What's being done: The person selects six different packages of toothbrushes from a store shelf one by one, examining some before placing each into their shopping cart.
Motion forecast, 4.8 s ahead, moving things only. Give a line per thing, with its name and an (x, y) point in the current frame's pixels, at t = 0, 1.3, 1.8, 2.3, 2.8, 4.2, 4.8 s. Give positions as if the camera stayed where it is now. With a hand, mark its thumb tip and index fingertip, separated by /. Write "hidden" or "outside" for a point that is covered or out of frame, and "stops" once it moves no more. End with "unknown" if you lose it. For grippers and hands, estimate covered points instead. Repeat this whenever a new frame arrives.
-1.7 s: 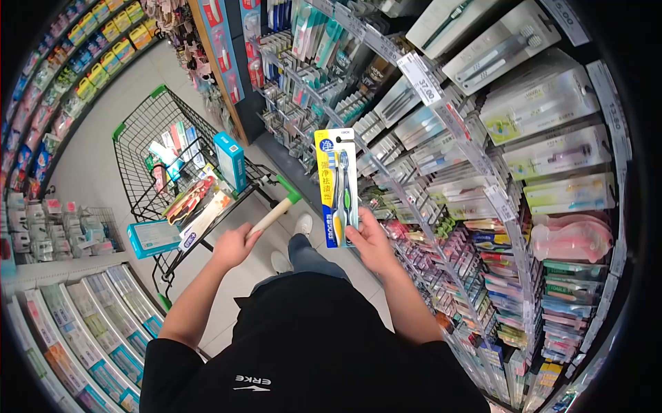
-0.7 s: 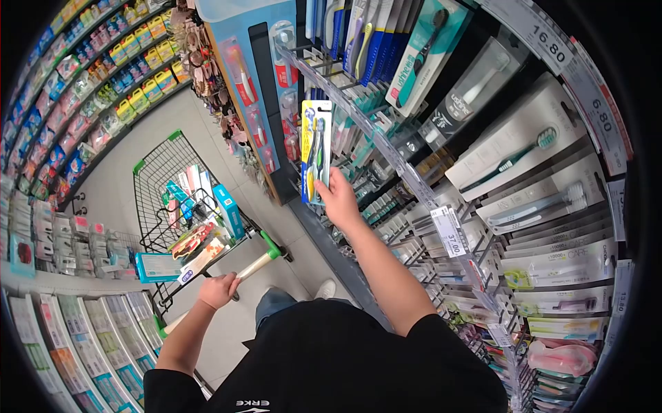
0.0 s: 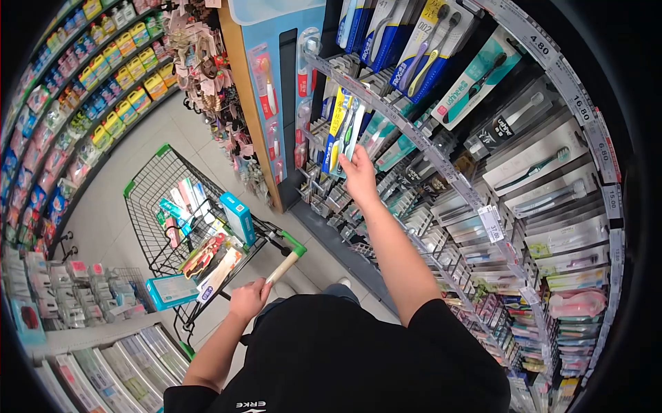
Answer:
black wire shopping cart with green trim: (197, 235) (195, 234) (188, 239) (189, 235) (190, 236) (220, 240) (266, 261)
yellow and blue twin toothbrush pack: (344, 131) (351, 114) (351, 114) (351, 114) (351, 114) hidden hidden
red and yellow cartoon toothbrush pack: (204, 255) (204, 255) (204, 255) (211, 247) (211, 247) (392, 269) (426, 300)
left hand: (270, 285)/(262, 287) (274, 279)/(267, 284) (215, 261)/(210, 259) (213, 262)/(206, 257) (207, 263)/(205, 260) (286, 273)/(287, 281) (305, 290)/(300, 299)
right hand: (340, 155)/(342, 145) (279, 238)/(280, 235) (269, 260)/(279, 256) (272, 260)/(282, 257) (272, 257)/(282, 256) (377, 293)/(372, 289) (414, 322)/(412, 312)

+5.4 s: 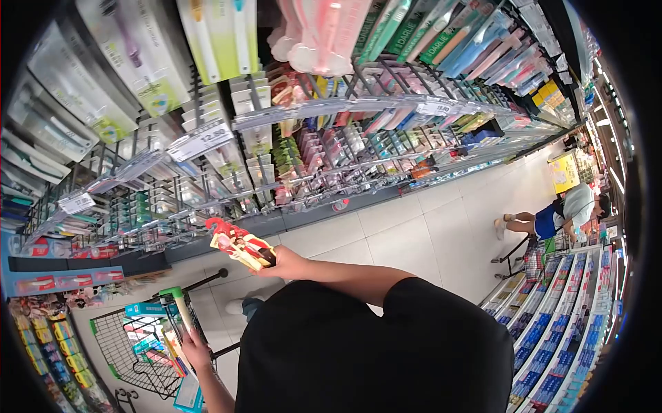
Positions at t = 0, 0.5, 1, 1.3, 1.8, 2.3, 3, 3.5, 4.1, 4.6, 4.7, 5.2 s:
black wire shopping cart with green trim: (150, 346) (168, 344) (186, 348) (189, 356) (211, 363) (228, 353) (245, 338) (252, 335) (253, 336) (249, 334) (249, 333) (256, 339)
red and yellow cartoon toothbrush pack: (241, 245) (269, 245) (293, 261) (314, 289) (405, 277) (404, 218) (342, 136) (322, 126) (303, 124) (295, 118) stops
left hand: (191, 329)/(198, 333) (213, 321)/(218, 329) (235, 319)/(235, 327) (242, 320)/(241, 327) (261, 323)/(256, 329) (285, 322)/(280, 333) (310, 306)/(306, 321) (320, 300)/(315, 314) (318, 299)/(314, 315) (318, 299)/(314, 314) (318, 298)/(314, 314) (329, 299)/(322, 311)
right hand: (257, 274)/(250, 265) (284, 275)/(277, 266) (304, 293)/(296, 282) (327, 317)/(316, 306) (395, 313)/(387, 300) (407, 236)/(399, 230) (357, 150)/(355, 145) (330, 136)/(327, 130) (315, 139)/(313, 136) (339, 164)/(338, 157) (330, 205)/(325, 200) (315, 298)/(309, 294)

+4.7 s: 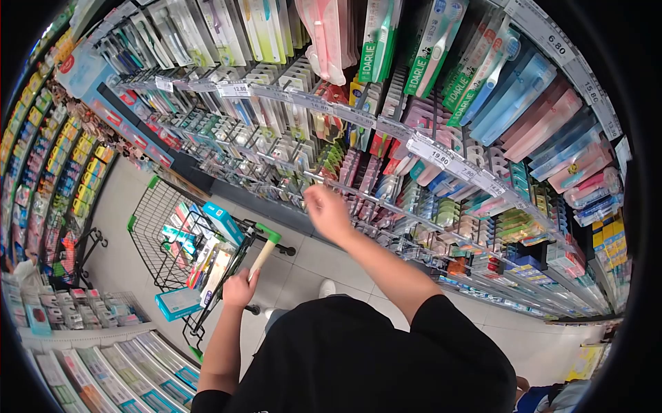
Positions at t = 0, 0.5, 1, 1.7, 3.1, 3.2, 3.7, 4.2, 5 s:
black wire shopping cart with green trim: (194, 246) (194, 253) (187, 264) (177, 261) (172, 264) (172, 264) (172, 264) (172, 264) (177, 266)
red and white single toothbrush pack: hidden hidden hidden hidden (216, 267) (216, 266) (223, 270) (218, 273) (225, 245)
left hand: (258, 271)/(246, 281) (264, 279)/(254, 285) (254, 287)/(251, 289) (207, 288)/(198, 281) (228, 280)/(228, 271) (228, 280)/(229, 272) (212, 273)/(218, 272) (210, 274)/(212, 278) (214, 334)/(219, 341)
right hand: (308, 200)/(308, 195) (257, 270)/(256, 263) (258, 275)/(259, 268) (255, 280)/(263, 273) (240, 270)/(242, 272) (237, 279)/(234, 276) (246, 287)/(239, 273) (242, 294)/(244, 291) (244, 261)/(254, 256)

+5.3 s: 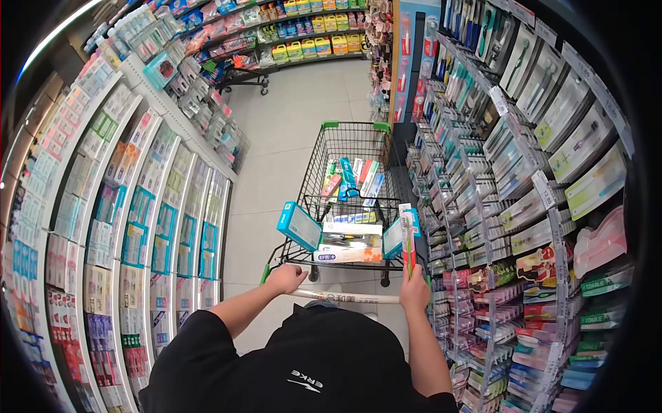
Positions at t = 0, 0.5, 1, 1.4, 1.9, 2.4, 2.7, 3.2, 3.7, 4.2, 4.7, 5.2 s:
black wire shopping cart with green trim: (348, 204) (355, 210) (357, 220) (362, 235) (360, 260) (362, 283) (359, 285) (362, 286) (365, 294) (372, 284) (381, 277) (385, 277)
red and white single toothbrush pack: (408, 242) (416, 245) (415, 254) (420, 270) (421, 298) (421, 322) (422, 328) (424, 335) (427, 339) (498, 359) (517, 350) (527, 336)
left hand: (308, 273)/(299, 277) (314, 280)/(306, 284) (316, 289)/(308, 290) (312, 297)/(304, 299) (311, 316)/(303, 318) (315, 337)/(305, 339) (316, 345)/(306, 344) (313, 348)/(301, 348) (308, 369)/(306, 360) (320, 368)/(313, 360) (325, 366)/(317, 359) (329, 367)/(322, 360)
right hand: (406, 267)/(414, 271) (415, 271)/(423, 274) (414, 280)/(423, 284) (413, 295)/(422, 298) (412, 321)/(420, 323) (410, 342)/(418, 344) (411, 348)/(419, 349) (410, 354)/(417, 355) (413, 357)/(420, 357) (470, 369)/(467, 364) (490, 361)/(489, 357) (503, 346)/(503, 342)

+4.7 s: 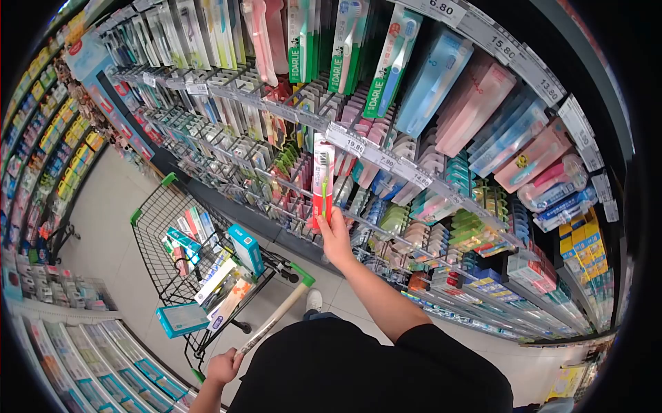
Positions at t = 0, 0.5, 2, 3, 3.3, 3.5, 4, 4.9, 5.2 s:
black wire shopping cart with green trim: (202, 263) (203, 261) (204, 257) (195, 264) (192, 262) (193, 260) (191, 261) (187, 266) (187, 266)
red and white single toothbrush pack: (323, 182) (318, 163) (315, 157) (318, 142) stops
yellow and blue twin toothbrush pack: (172, 267) (172, 267) (172, 267) (172, 267) (218, 276) (222, 274) (193, 267) (202, 289) (208, 286)
left hand: (243, 356)/(235, 357) (243, 353)/(236, 355) (243, 349)/(236, 350) (209, 299)/(207, 301) (212, 288)/(207, 286) (217, 279)/(213, 277) (196, 273)/(191, 266) (187, 275)/(193, 272) (192, 276)/(199, 272)
right hand: (320, 215)/(317, 214) (315, 194)/(312, 193) (308, 176)/(309, 182) (257, 275)/(269, 274) (258, 271)/(270, 272) (259, 271)/(271, 272) (259, 274)/(269, 274) (241, 302)/(238, 296) (246, 301)/(244, 297)

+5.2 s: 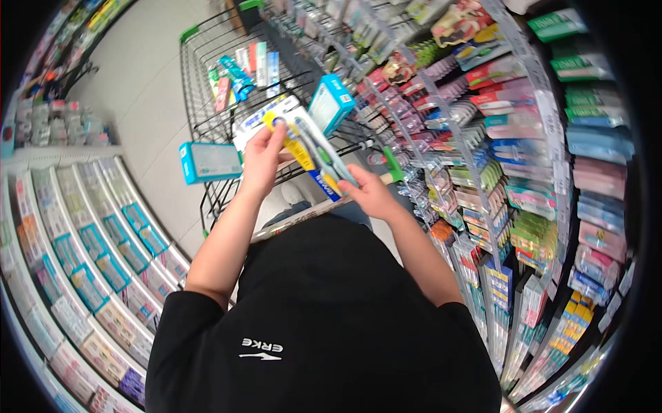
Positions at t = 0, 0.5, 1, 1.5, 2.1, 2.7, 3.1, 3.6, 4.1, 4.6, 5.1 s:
black wire shopping cart with green trim: (257, 112) (257, 112) (257, 112) (264, 108) (272, 105) (265, 103) (266, 102) (265, 103) (267, 104) (270, 102) (267, 110)
yellow and blue twin toothbrush pack: (310, 151) (361, 132) (419, 124) (469, 107) (474, 64) (470, 60) (475, 62) (479, 62) (482, 59) (479, 53) (484, 59)
left hand: (282, 127)/(289, 124) (336, 200)/(332, 186) (337, 210)/(327, 206) (339, 210)/(331, 206) (336, 206)/(322, 208) (278, 229)/(265, 235) (279, 228)/(266, 232) (279, 228)/(265, 232) (280, 228)/(266, 231) (285, 227)/(268, 230) (288, 225)/(272, 226)
right hand: (338, 185)/(333, 177) (371, 174)/(375, 173) (406, 159)/(400, 156) (446, 136)/(447, 128) (460, 96)/(460, 91) (456, 95)/(452, 88) (459, 96)/(461, 93) (459, 93)/(465, 92) (463, 85)/(466, 87) (460, 77)/(458, 88) (440, 99)/(434, 106)

